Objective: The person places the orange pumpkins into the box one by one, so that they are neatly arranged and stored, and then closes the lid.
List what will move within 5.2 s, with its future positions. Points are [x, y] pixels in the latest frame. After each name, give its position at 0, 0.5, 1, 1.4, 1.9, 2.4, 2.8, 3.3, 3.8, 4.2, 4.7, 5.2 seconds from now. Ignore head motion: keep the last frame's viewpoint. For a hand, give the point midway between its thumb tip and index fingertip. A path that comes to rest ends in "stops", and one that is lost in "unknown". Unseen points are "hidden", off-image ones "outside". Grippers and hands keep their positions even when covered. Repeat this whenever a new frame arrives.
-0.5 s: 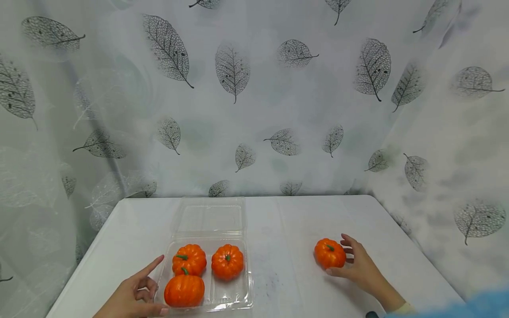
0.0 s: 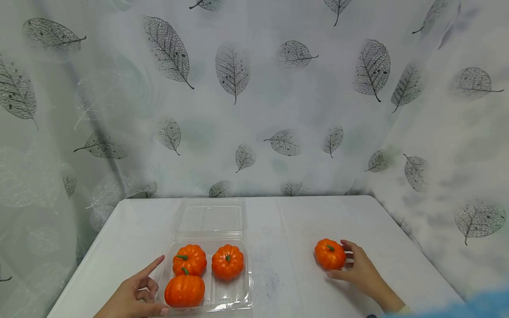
small orange pumpkin: [330, 254] [329, 254] [322, 257] [306, 264] [275, 275] [248, 282] [236, 276] [230, 283] [228, 288] stops
right hand: [336, 257] [335, 256] [328, 258] [313, 263] [284, 270] [259, 272] [249, 269] [242, 277] [237, 283] [236, 285] [234, 287] [232, 288]

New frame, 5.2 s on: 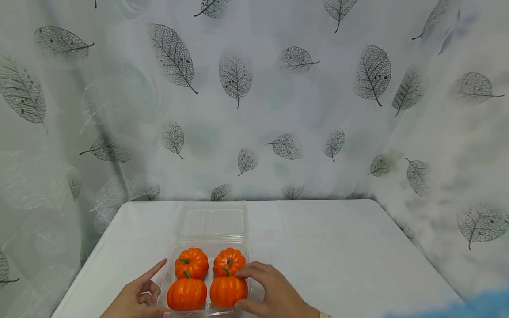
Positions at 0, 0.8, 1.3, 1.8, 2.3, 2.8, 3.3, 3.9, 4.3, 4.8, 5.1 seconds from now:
clear plastic box with hinged lid: [211, 260] [211, 260] [211, 260] [211, 260] [211, 260] [211, 260] [211, 260] [211, 260] [211, 259] [211, 256] [211, 248]
left hand: [168, 282] [169, 282] [169, 282] [163, 274] [153, 229] [127, 192] [124, 190] [144, 211] [151, 212] [151, 205] [152, 195]
right hand: [234, 291] [232, 293] [233, 294] [233, 292] [232, 265] [247, 201] [268, 184] [266, 208] [264, 210] [265, 202] [267, 197]

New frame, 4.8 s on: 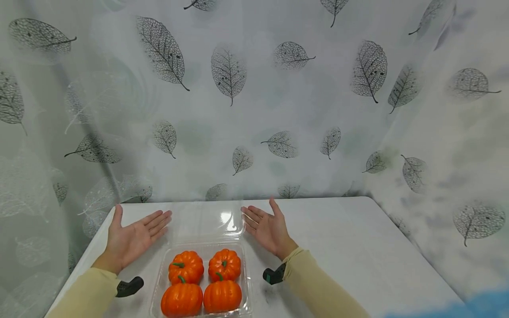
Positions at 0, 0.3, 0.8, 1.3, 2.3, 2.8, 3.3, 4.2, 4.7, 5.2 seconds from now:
clear plastic box with hinged lid: [205, 261] [205, 252] [206, 264] [201, 274] [200, 279] stops
left hand: [143, 207] [143, 198] [150, 220] [150, 257] unknown
right hand: [261, 203] [262, 197] [257, 217] [251, 250] [253, 303] [250, 309] [251, 309] [252, 311] [250, 315] [264, 303]

